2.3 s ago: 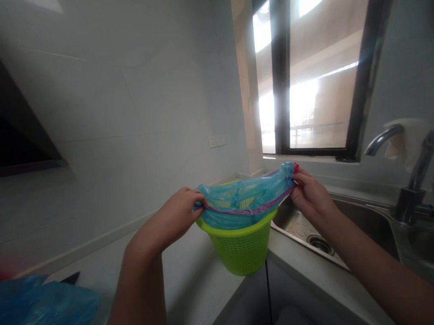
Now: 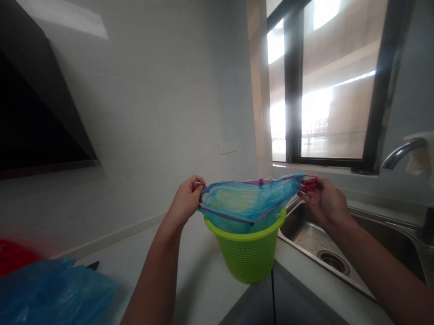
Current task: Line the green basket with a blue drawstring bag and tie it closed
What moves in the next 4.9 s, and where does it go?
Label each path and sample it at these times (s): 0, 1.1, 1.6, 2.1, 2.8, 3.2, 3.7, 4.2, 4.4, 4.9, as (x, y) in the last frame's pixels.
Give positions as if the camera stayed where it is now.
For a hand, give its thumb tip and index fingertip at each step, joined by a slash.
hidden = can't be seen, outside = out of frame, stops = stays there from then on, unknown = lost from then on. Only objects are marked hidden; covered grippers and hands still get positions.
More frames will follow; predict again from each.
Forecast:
left hand: (207, 188)/(206, 187) (197, 180)/(198, 181) (201, 182)/(202, 183) (204, 184)/(198, 181) (215, 188)/(209, 182) (210, 199)/(210, 193) (207, 179)/(205, 183) (208, 183)/(205, 186) (203, 179)/(198, 183) (213, 187)/(209, 186)
right hand: (314, 180)/(311, 180) (311, 183)/(307, 180) (308, 183)/(314, 183) (310, 184)/(313, 180) (306, 185)/(298, 182) (311, 185)/(303, 181) (309, 187)/(301, 182) (309, 184)/(311, 179) (308, 183)/(308, 175) (314, 184)/(312, 175)

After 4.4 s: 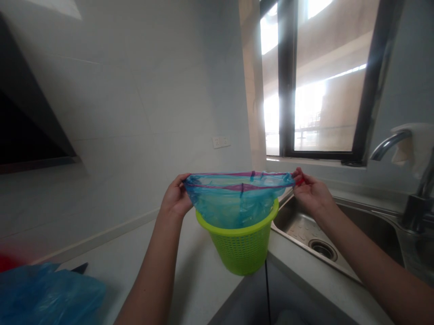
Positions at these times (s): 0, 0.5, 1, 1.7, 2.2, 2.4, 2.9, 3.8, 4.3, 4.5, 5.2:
blue drawstring bag with red string: (237, 196) (239, 200) (239, 199) (238, 197) (238, 201) (238, 199) (240, 205) (241, 216) (237, 213) stops
left hand: (193, 175)/(189, 178) (205, 183)/(200, 181) (199, 174)/(194, 182) (201, 176)/(193, 168) (196, 171)/(197, 168) (190, 172)/(189, 170) (206, 170)/(212, 173) (236, 190)/(234, 189) (231, 184)/(229, 189) (235, 187)/(229, 186) (234, 188)/(229, 189)
right hand: (300, 176)/(300, 168) (305, 176)/(304, 168) (303, 179)/(304, 172) (299, 180)/(299, 173) (304, 171)/(306, 168) (299, 173)/(303, 174) (291, 173)/(296, 178) (233, 187)/(233, 197) (234, 180)/(228, 183) (234, 182)/(233, 177) (243, 192)/(240, 195)

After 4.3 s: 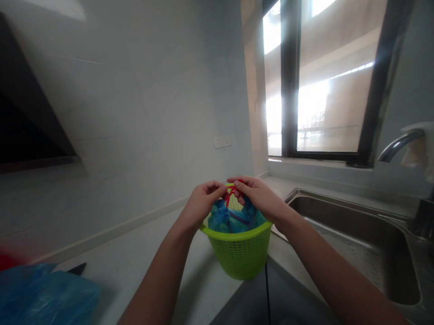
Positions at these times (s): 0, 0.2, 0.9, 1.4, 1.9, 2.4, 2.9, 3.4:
blue drawstring bag with red string: (235, 217) (236, 216) (236, 217) (236, 216) (235, 214) (236, 198) (233, 197) (236, 210)
left hand: (230, 186)/(227, 191) (234, 190)/(227, 188) (232, 190)/(228, 191) (234, 191)/(235, 192) (229, 192)/(227, 199) (202, 178)/(198, 176) (186, 177)/(182, 175) (235, 184)/(230, 179)
right hand: (232, 182)/(227, 184) (233, 184)/(232, 178) (242, 194)/(239, 197) (243, 195)/(235, 201) (232, 196)/(228, 191) (255, 170)/(251, 173) (264, 166)/(263, 169) (238, 181)/(230, 183)

